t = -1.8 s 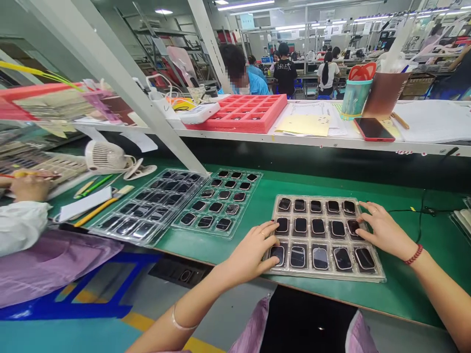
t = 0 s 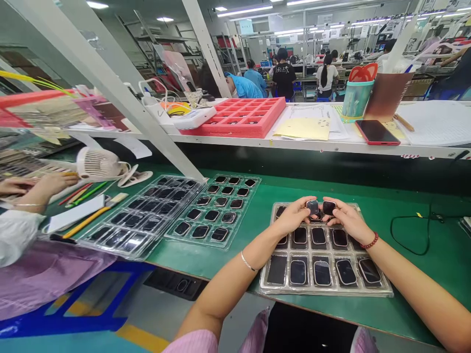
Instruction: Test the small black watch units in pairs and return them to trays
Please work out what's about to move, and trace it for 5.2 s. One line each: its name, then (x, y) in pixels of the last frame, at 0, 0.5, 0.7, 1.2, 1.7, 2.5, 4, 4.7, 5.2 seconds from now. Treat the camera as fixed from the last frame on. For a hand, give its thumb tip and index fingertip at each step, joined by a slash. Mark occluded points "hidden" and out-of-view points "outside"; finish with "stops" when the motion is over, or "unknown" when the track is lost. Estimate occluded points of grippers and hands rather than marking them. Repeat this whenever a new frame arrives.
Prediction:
right hand: (331, 209)/(323, 199) (333, 207)/(326, 207) (328, 212)/(325, 206) (328, 218)/(325, 208) (329, 220)/(325, 206) (335, 205)/(325, 207) (329, 212)/(322, 207) (328, 215)/(321, 205) (328, 216)/(321, 204)

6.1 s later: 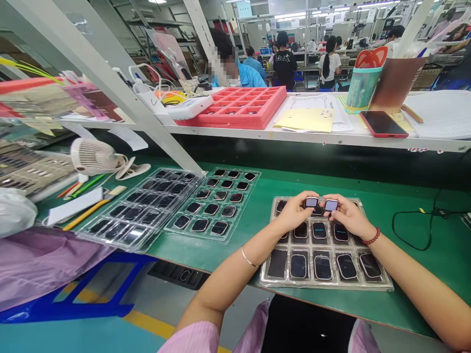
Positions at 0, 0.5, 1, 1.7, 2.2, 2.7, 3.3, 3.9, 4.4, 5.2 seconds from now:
left hand: (311, 211)/(319, 197) (312, 211)/(318, 198) (315, 208)/(318, 200) (313, 199)/(319, 198) (316, 207)/(320, 194) (315, 212)/(321, 196) (317, 208)/(320, 200) (316, 211)/(318, 198) stops
right hand: (331, 213)/(323, 198) (330, 211)/(323, 200) (330, 210)/(323, 200) (330, 208)/(326, 209) (328, 213)/(326, 208) (329, 215)/(324, 201) (329, 211)/(325, 207) (330, 216)/(324, 202) stops

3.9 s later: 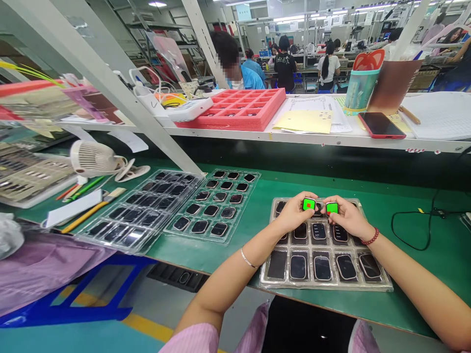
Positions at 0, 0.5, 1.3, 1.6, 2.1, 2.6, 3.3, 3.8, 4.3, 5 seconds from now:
small black smartwatch unit: (309, 205) (311, 204) (310, 203) (310, 203) (302, 190) (311, 200) (313, 205) stops
small black smartwatch unit: (332, 208) (331, 208) (330, 208) (330, 207) (345, 191) (331, 201) (333, 206) stops
left hand: (315, 212)/(317, 199) (314, 212)/(319, 196) (314, 213)/(319, 195) (316, 213)/(317, 192) (294, 183)/(312, 192) (317, 214)/(317, 193) stops
right hand: (329, 216)/(323, 203) (330, 212)/(325, 202) (330, 217)/(322, 203) (329, 216)/(322, 198) (352, 187)/(332, 195) (330, 211)/(327, 194) (328, 213)/(326, 204) (328, 213)/(327, 205) (328, 215)/(326, 204) (331, 208)/(325, 204)

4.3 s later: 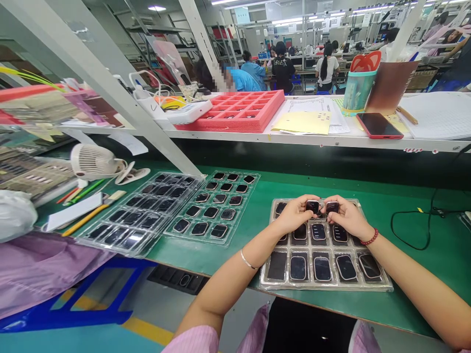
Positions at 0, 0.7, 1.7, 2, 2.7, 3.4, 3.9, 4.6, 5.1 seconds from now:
small black smartwatch unit: (312, 207) (312, 207) (312, 206) (311, 203) outside (308, 211) (311, 220) (314, 217) (316, 215)
small black smartwatch unit: (332, 208) (333, 209) (333, 209) (333, 209) (333, 207) hidden (338, 227) (336, 217) (335, 211)
right hand: (328, 215)/(325, 204) (330, 208)/(325, 205) (330, 217)/(326, 207) (330, 217)/(325, 206) (340, 198)/(325, 194) unknown

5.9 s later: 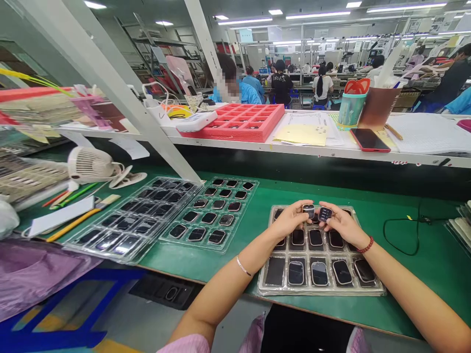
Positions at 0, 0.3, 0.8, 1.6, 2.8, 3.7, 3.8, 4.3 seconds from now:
small black smartwatch unit: (308, 211) (314, 214) (315, 217) (315, 217) (278, 269) (275, 269) stops
small black smartwatch unit: (325, 215) (325, 213) (321, 218) (321, 218) (350, 234) hidden hidden hidden
small black smartwatch unit: (296, 273) (296, 273) (296, 273) (296, 273) (296, 273) (307, 211) (308, 205) (311, 209)
small black smartwatch unit: (319, 274) (319, 274) (319, 274) (319, 274) (319, 274) (328, 220) (332, 211) (328, 210)
left hand: (312, 216)/(314, 204) (314, 217)/(315, 202) (315, 221)/(316, 206) (315, 220)/(316, 208) (288, 267)/(291, 261) (315, 217)/(314, 213) (315, 209)/(316, 203) (312, 209)/(315, 201)
right hand: (324, 219)/(319, 203) (327, 218)/(321, 204) (324, 224)/(317, 211) (324, 222)/(317, 209) (352, 230)/(350, 229) (324, 221)/(328, 219) (328, 208)/(330, 209) (332, 209)/(325, 201)

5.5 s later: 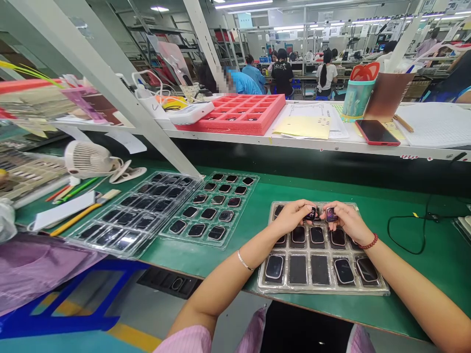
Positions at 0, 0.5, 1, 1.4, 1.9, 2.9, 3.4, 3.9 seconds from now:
right hand: (331, 208)/(324, 209) (327, 219)/(324, 209) (331, 210)/(324, 210) (331, 209)/(324, 209) (329, 214)/(323, 206) stops

